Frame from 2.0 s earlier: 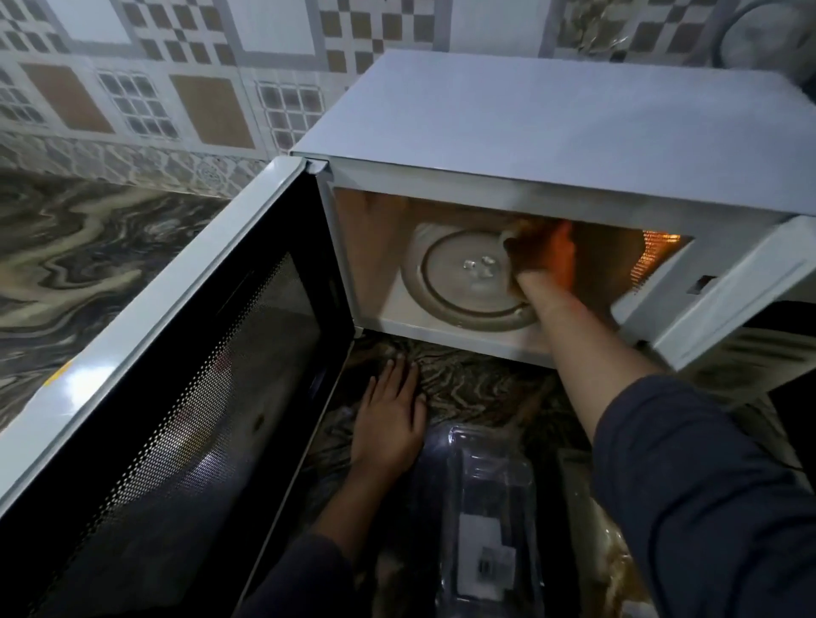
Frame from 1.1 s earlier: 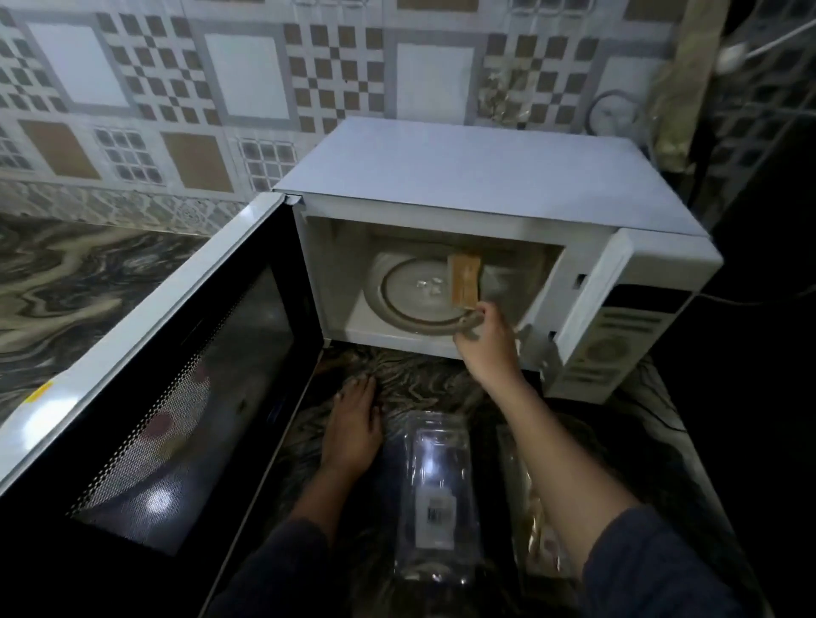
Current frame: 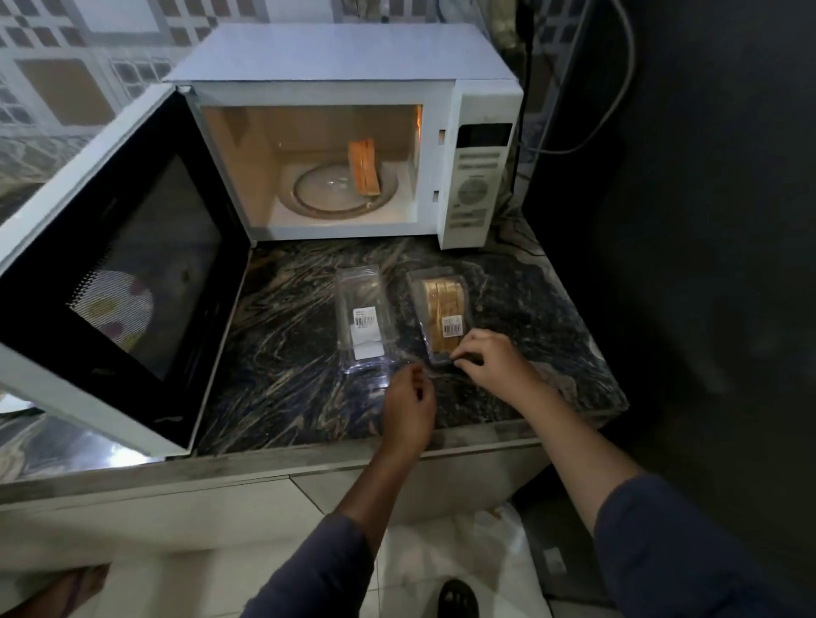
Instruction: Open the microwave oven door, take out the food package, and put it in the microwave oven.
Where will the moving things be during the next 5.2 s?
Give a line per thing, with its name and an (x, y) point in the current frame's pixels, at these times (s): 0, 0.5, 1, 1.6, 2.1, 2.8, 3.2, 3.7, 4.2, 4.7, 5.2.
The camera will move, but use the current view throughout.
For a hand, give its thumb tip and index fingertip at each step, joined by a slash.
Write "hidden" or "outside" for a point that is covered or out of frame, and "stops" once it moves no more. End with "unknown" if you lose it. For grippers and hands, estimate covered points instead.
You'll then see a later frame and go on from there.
triangular sandwich: (442, 312) (442, 312) (442, 312) (442, 312) (442, 312) (440, 318) (452, 314) (493, 376) (536, 391) (482, 276) (353, 195)
clear plastic sandwich box: (441, 313) (442, 314) (443, 314) (447, 302) (444, 300) (447, 298) (454, 287) (444, 309) stops
left hand: (424, 377)/(424, 366) (431, 370)/(424, 357) (437, 367)/(428, 359) (437, 363)/(430, 355) (435, 364)/(427, 353) (435, 365)/(428, 357) (434, 362)/(428, 353) (434, 364)/(421, 353) (383, 403)/(378, 384) (328, 380)/(316, 357) (306, 294)/(300, 277)
right hand: (455, 359)/(450, 355) (446, 354)/(443, 358) (442, 357)/(440, 360) (451, 287)/(446, 287) (466, 222)/(480, 220) (423, 298)/(429, 298) (437, 302)/(462, 283) (478, 362)/(500, 344) (526, 379)/(553, 352) (473, 258)/(500, 233) (329, 175)/(356, 163)

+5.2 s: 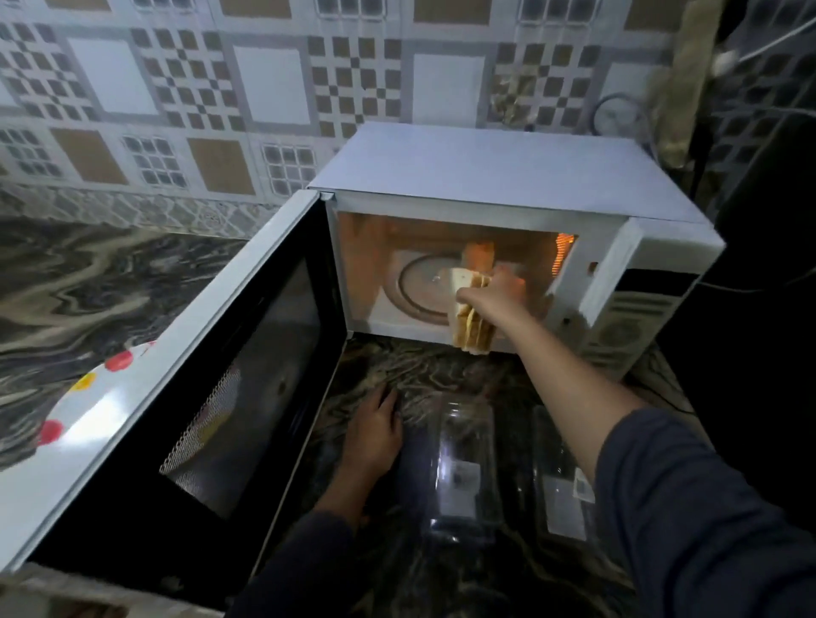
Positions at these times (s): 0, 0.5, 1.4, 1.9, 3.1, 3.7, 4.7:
triangular sandwich: (472, 310) (443, 273) (445, 275) stops
clear plastic sandwich box: (462, 469) (462, 469) (462, 469) (462, 469) (455, 474) (465, 484) (461, 485)
left hand: (398, 410)/(394, 385) (409, 386)/(405, 376) (410, 381)/(403, 366) (399, 413)/(408, 424) (427, 540)/(432, 536) (483, 532)/(470, 532) (550, 552)/(557, 556)
right hand: (453, 291)/(481, 277) (426, 248)/(444, 245) (430, 255)/(471, 233) (485, 391)/(495, 376) (473, 532)/(490, 540) (549, 567)/(545, 580) (608, 556)/(615, 565)

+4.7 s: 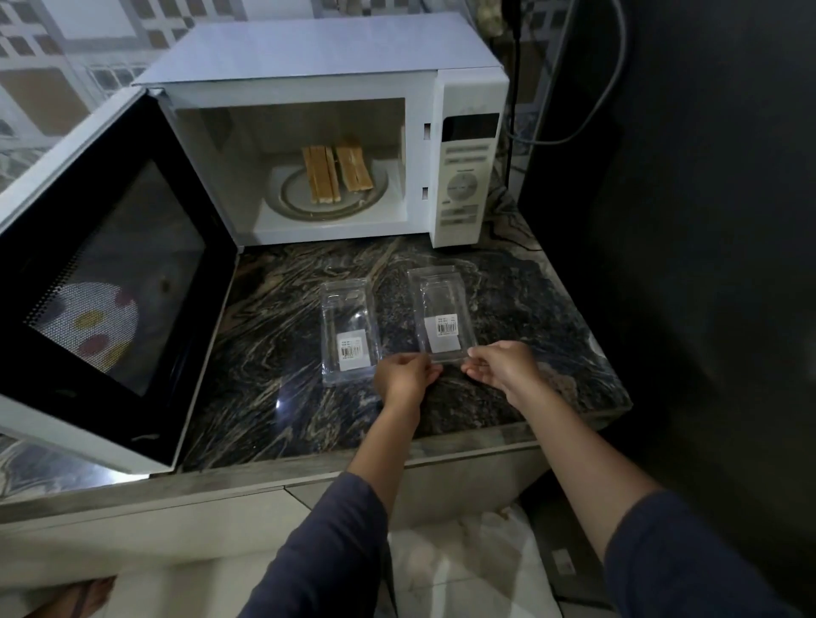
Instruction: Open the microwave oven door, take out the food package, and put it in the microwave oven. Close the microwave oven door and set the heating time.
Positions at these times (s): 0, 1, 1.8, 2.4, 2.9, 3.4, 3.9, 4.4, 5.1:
white microwave door: (108, 274) (108, 274) (108, 274) (108, 274) (108, 274) (108, 274) (108, 274) (108, 274) (131, 314)
clear plastic sandwich box: (349, 331) (349, 331) (349, 325) (353, 324) (313, 113) outside (291, 17) stops
clear plastic sandwich box: (441, 313) (447, 315) (445, 310) (441, 321) (475, 95) outside (381, 15) stops
left hand: (428, 362)/(431, 361) (423, 347)/(436, 363) (376, 338)/(316, 321) (389, 348)/(326, 311) (360, 134)/(289, 102) outside (314, 13)/(275, 26) outside outside
right hand: (470, 353)/(473, 355) (470, 349)/(476, 361) (419, 327)/(472, 291) (424, 341)/(464, 307) (450, 129)/(508, 94) outside/(407, 5) (369, 25)/(409, 13) (381, 21)/outside outside

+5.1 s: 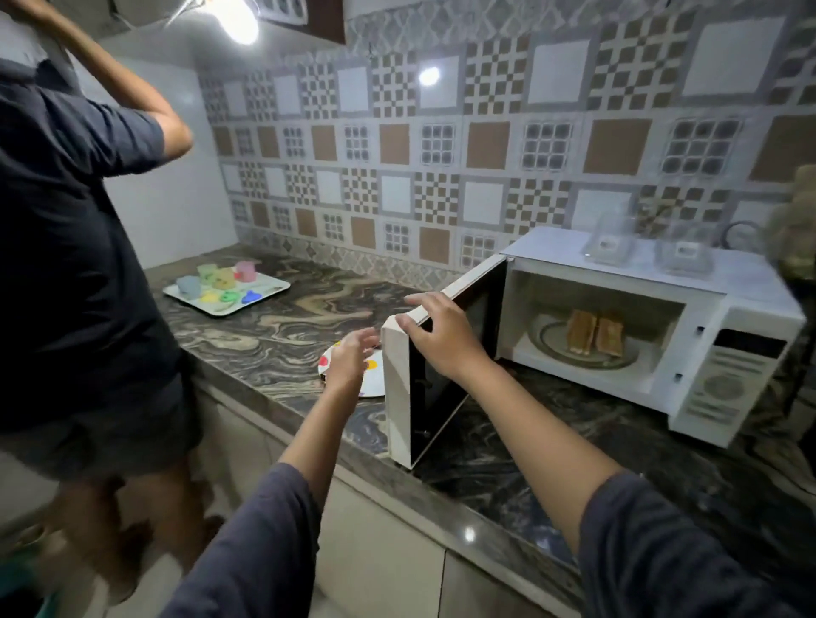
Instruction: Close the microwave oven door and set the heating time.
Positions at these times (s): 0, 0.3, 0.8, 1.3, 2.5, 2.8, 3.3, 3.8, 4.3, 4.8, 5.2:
white microwave door: (440, 363) (456, 371) (554, 356) (572, 331) (572, 322) (577, 321) stops
left hand: (365, 337)/(383, 333) (416, 370)/(431, 369) (598, 406)/(609, 416) (672, 384)/(675, 391) (677, 369)/(672, 391) (679, 368)/(676, 390) (682, 364)/(680, 388) (676, 368)/(671, 393) (674, 370)/(669, 395) (675, 370)/(671, 393) (676, 369)/(674, 391)
right hand: (400, 314)/(405, 299) (431, 341)/(433, 338) (628, 353)/(639, 348) (694, 321)/(712, 310) (709, 306)/(739, 298) (711, 305)/(740, 297) (705, 311)/(736, 303) (727, 358)/(807, 342) (701, 405)/(754, 385) (706, 404)/(748, 391) (715, 389)/(748, 387)

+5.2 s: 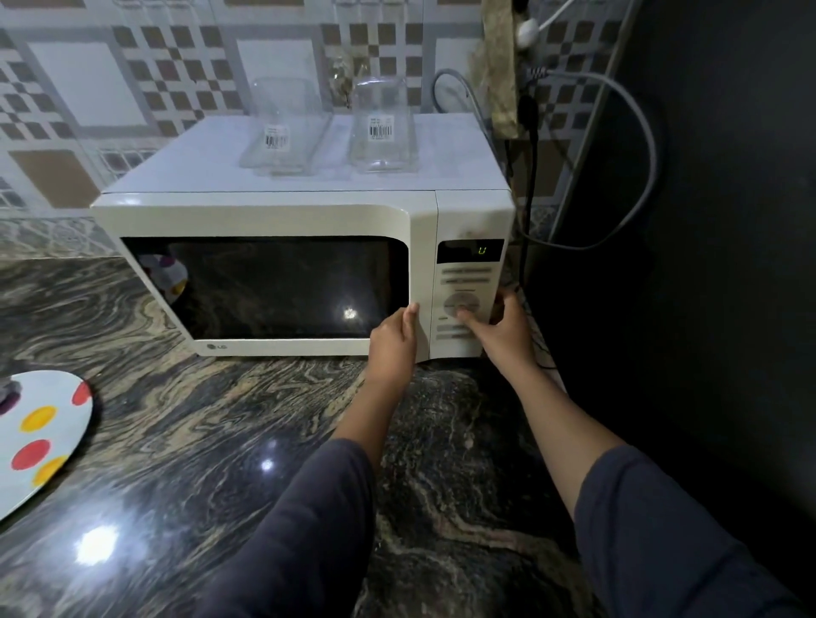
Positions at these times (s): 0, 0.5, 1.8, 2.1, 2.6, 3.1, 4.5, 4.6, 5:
left hand: (412, 305)/(417, 332) (413, 309)/(417, 335) (379, 395)/(368, 364) stops
right hand: (456, 309)/(485, 290) (457, 308)/(483, 291) (459, 393)/(464, 366) (458, 393)/(465, 366) (459, 393)/(465, 368) (459, 393)/(466, 367) (453, 340)/(485, 319) (453, 340)/(486, 318) (465, 322)/(482, 310)

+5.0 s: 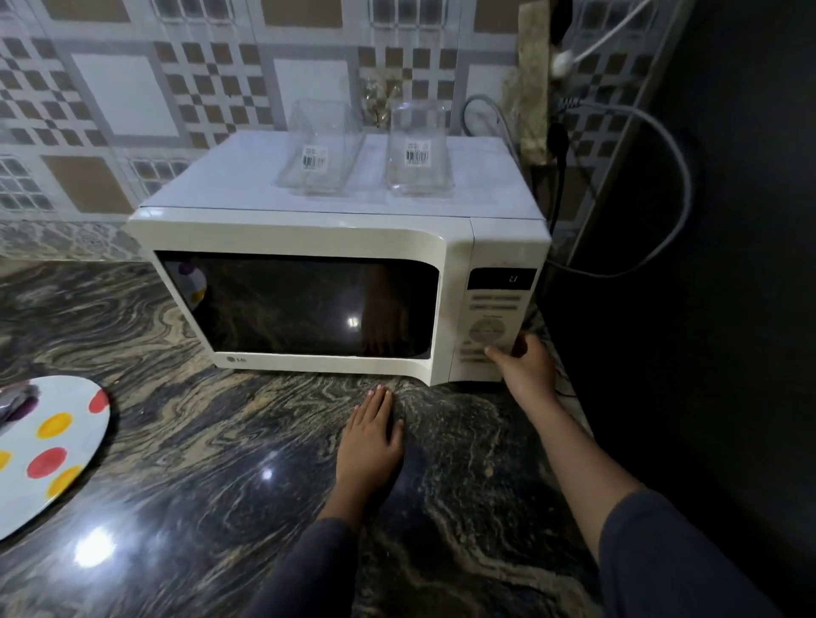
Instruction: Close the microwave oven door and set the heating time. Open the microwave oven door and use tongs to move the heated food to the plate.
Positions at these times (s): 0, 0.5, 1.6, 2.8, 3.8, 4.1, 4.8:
white microwave door: (303, 299) (306, 302) (242, 411) (15, 463) (51, 434) stops
polka-dot plate: (33, 446) (33, 446) (33, 446) (33, 446) (33, 446) (33, 446) (16, 486)
left hand: (401, 418)/(390, 385) (449, 310)/(451, 327) (321, 535)/(333, 547) outside outside outside outside
right hand: (488, 348)/(504, 335) (512, 250)/(513, 225) (305, 394)/(278, 383) outside outside outside (36, 496)/(71, 462)

